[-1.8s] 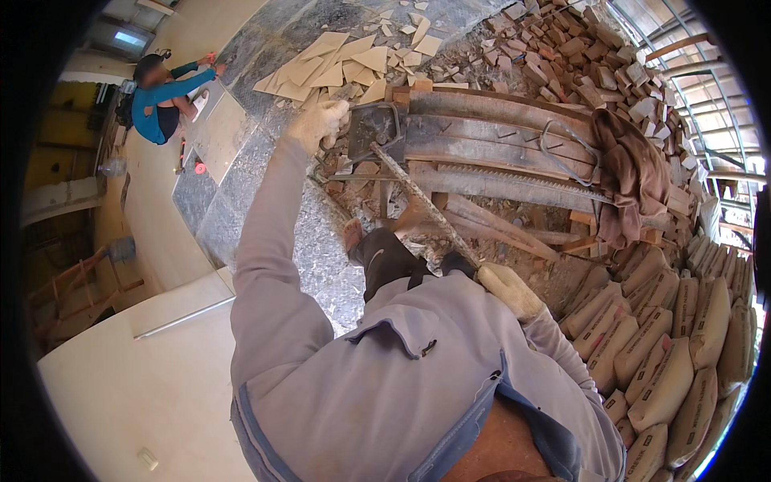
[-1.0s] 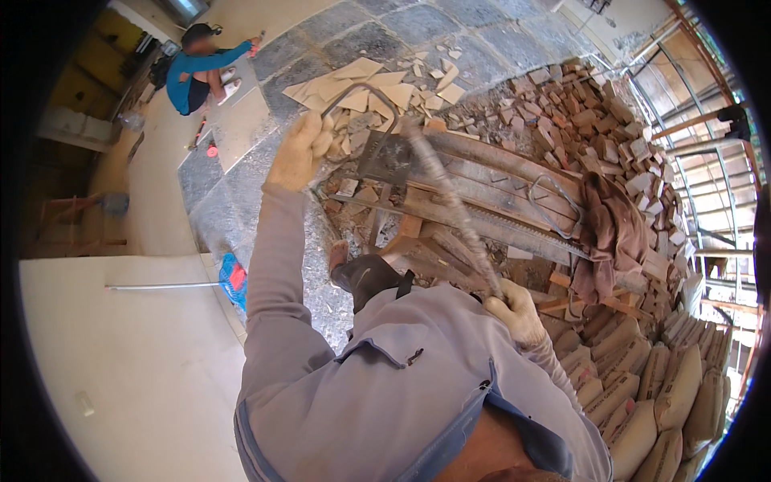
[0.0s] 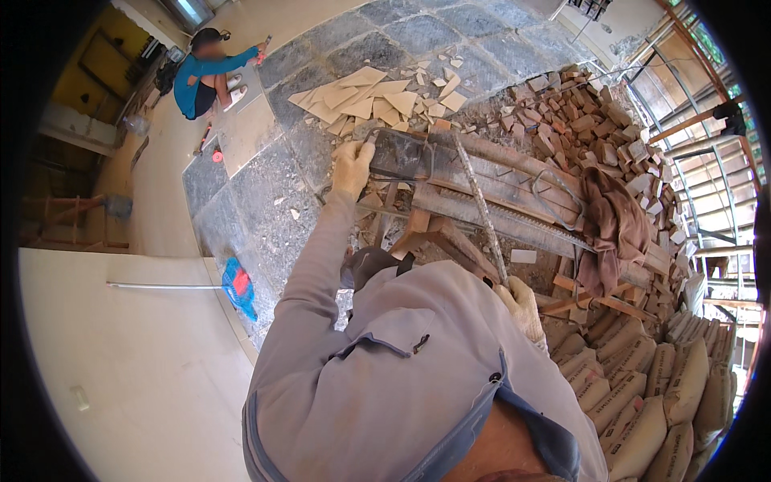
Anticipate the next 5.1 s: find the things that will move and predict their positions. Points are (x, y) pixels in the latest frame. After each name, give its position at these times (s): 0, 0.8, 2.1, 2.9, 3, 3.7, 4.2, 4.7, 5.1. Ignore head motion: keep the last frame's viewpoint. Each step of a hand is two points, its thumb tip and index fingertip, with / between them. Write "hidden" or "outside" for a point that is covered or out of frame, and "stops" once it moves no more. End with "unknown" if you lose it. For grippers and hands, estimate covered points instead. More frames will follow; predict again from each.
bent rebar stirrup loop: (398, 157) (378, 125) (371, 141) (370, 140) (368, 152) (373, 140) (389, 137) (388, 136) (396, 122)
long ribbed steel bending bar: (482, 211) (486, 212) (428, 220) (432, 220) (447, 212) (416, 220) (423, 219) (407, 232) (447, 194)
left hand: (369, 144)/(366, 145) (343, 107)/(344, 116) (340, 126)/(339, 134) (338, 133)/(336, 143) (340, 143)/(340, 154) (341, 124)/(339, 133) (349, 111)/(361, 112) (344, 109)/(361, 109) (387, 70)/(377, 78)
right hand: (500, 288)/(502, 296) (499, 292)/(496, 293) (462, 302)/(467, 297) (468, 279)/(471, 290) (487, 265)/(489, 279) (439, 305)/(443, 302) (440, 322)/(450, 320) (436, 327)/(444, 321) (462, 306)/(463, 315)

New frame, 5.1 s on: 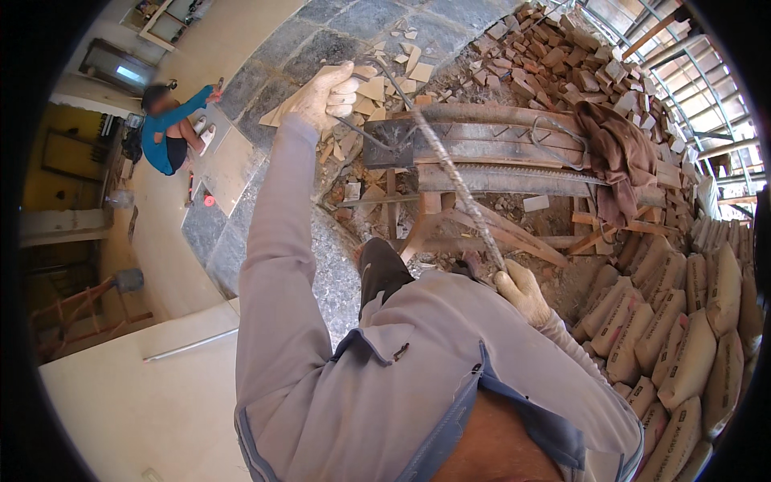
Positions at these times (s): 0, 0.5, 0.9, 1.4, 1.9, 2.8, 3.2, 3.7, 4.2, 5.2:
bent rebar stirrup loop: (377, 113) (357, 111) (367, 127) (374, 113) (386, 118) (403, 127) (404, 125) (427, 126) (416, 121) (437, 132)
long ribbed steel bending bar: (451, 169) (492, 187) (468, 196) (474, 188) (462, 200) (489, 219) (476, 212) (422, 233) (396, 241) (357, 248)
left hand: (350, 64)/(343, 76) (318, 86)/(332, 90) (325, 110)/(323, 130) (327, 95)/(346, 92) (362, 75)/(373, 73) (406, 98)/(408, 100) (429, 93)/(419, 95) (446, 94)/(443, 95) (448, 93)/(437, 99) (444, 101)/(433, 102)
right hand: (498, 274)/(500, 283) (511, 272)/(510, 280) (507, 269)/(508, 277) (508, 266)/(503, 269) (475, 267)/(473, 265) (490, 304)/(482, 304) (488, 293)/(490, 304) (397, 316)/(393, 331) (366, 322)/(368, 330) (310, 310)/(308, 319)

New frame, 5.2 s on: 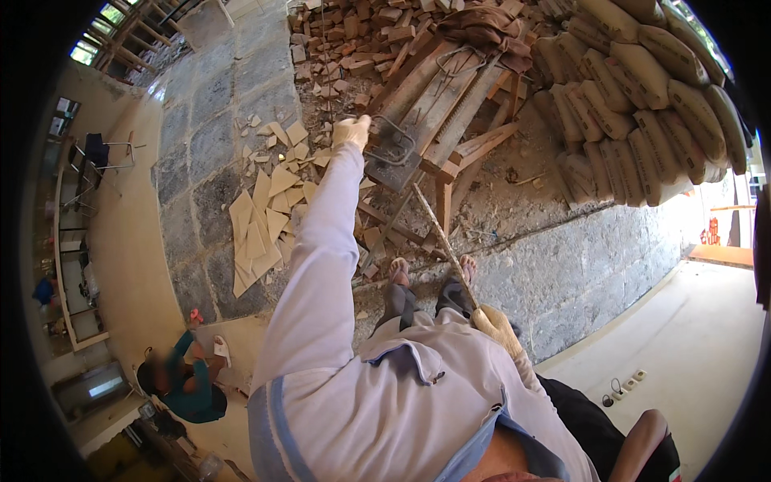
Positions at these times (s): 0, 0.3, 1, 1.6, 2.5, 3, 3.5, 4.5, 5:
bent rebar stirrup loop: (385, 139) (385, 132) (389, 135) (386, 142) (356, 187) (470, 230) (473, 267) (418, 285) (428, 293)
long ribbed steel bending bar: (447, 247) (456, 245) (454, 254) (442, 246) (491, 210) (502, 163) (460, 121) (499, 108) (482, 95)
left hand: (368, 115)/(358, 125) (362, 102)/(363, 112) (379, 100)/(373, 109) (356, 113)/(361, 124) (350, 200)/(365, 201) (465, 245)/(475, 251) (463, 275)/(472, 276) (414, 282)/(425, 281) (414, 287)/(424, 289)
right hand: (476, 311)/(477, 322) (480, 312)/(480, 322) (474, 327)/(479, 327) (473, 307)/(476, 319) (499, 261)/(496, 266) (525, 228)/(518, 231) (490, 162)/(487, 157) (483, 139)/(473, 145) (450, 119)/(465, 118)

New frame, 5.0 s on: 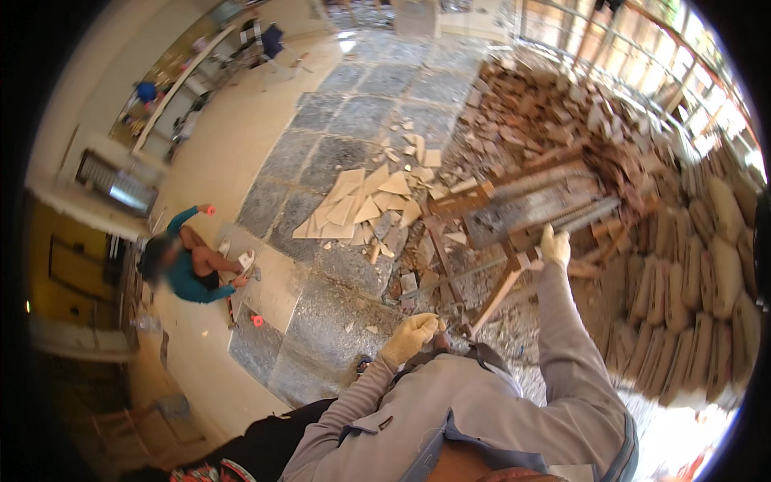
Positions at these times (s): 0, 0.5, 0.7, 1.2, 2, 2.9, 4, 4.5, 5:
bent rebar stirrup loop: (441, 334) (482, 324) (503, 342) (508, 274) (485, 240) (492, 246) (495, 243) (485, 256) (476, 214)
left hand: (436, 321)/(441, 329) (472, 313)/(478, 303) (488, 315)/(492, 300) (470, 288)/(491, 288) (447, 251)/(462, 259) (517, 209)/(501, 178) (508, 194)/(503, 173) (516, 198)/(500, 175) (457, 197)/(462, 213)
right hand: (549, 225)/(561, 233) (491, 294)/(480, 296) (521, 307)/(509, 311) (541, 255)/(537, 258) (493, 266)/(496, 259) (469, 271)/(478, 267) (470, 272)/(472, 271) (469, 271)/(478, 276) (493, 205)/(500, 205)

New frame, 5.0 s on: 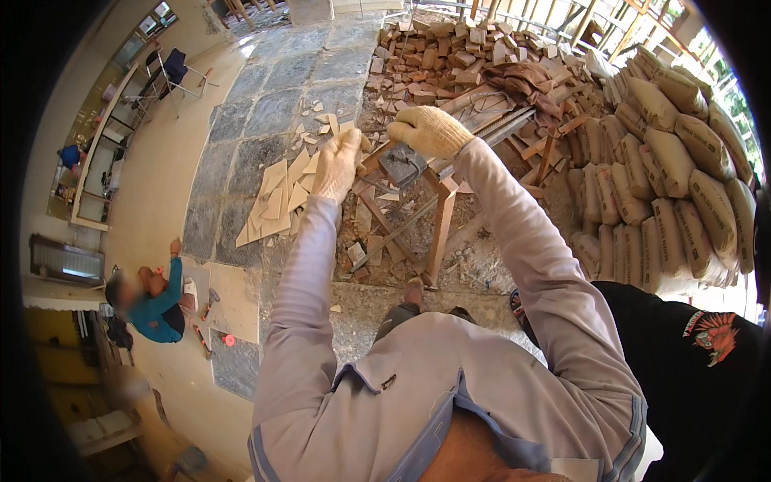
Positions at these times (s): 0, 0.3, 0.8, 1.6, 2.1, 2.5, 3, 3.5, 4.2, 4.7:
bent rebar stirrup loop: (379, 142) (380, 218) hidden hidden hidden hidden (428, 214) (429, 177) (422, 185) (422, 185)
left hand: (357, 131)/(367, 148) (348, 171)/(369, 185) (390, 242)/(400, 254) (399, 289)/(396, 293) (388, 259)/(388, 249) unknown
right hand: (392, 128)/(401, 129) (406, 234)/(398, 222) (427, 300)/(439, 298) (414, 315)/(415, 313) (421, 312)/(422, 312) (433, 314)/(430, 312) (436, 252)/(443, 254) (432, 217)/(433, 214) (419, 216)/(421, 216) (408, 218)/(412, 219)

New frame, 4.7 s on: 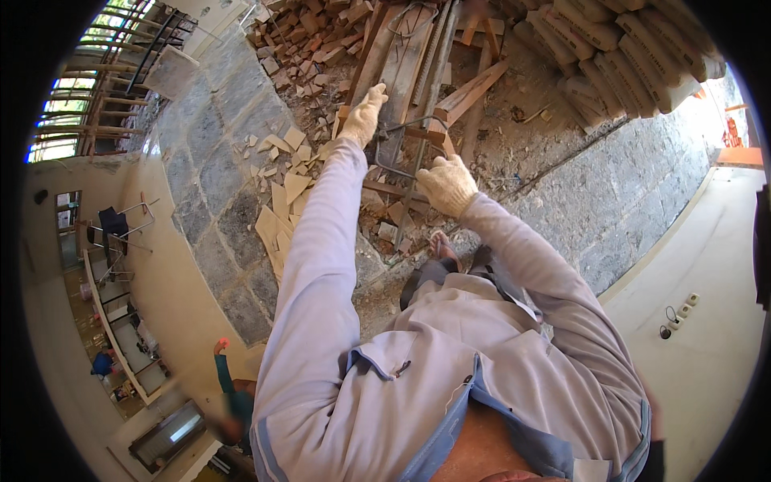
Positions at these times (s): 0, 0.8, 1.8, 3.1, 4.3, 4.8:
left hand: (374, 86)/(380, 85) (328, 146)/(346, 141) (401, 165)/(422, 166) (388, 157)/(403, 169) (390, 161)/(400, 176) (385, 150)/(394, 158)
right hand: (423, 188)/(427, 185) (405, 184)/(417, 185) (410, 189)/(409, 180) (401, 180)/(412, 187) (396, 188)/(404, 187) (451, 178)/(457, 167)

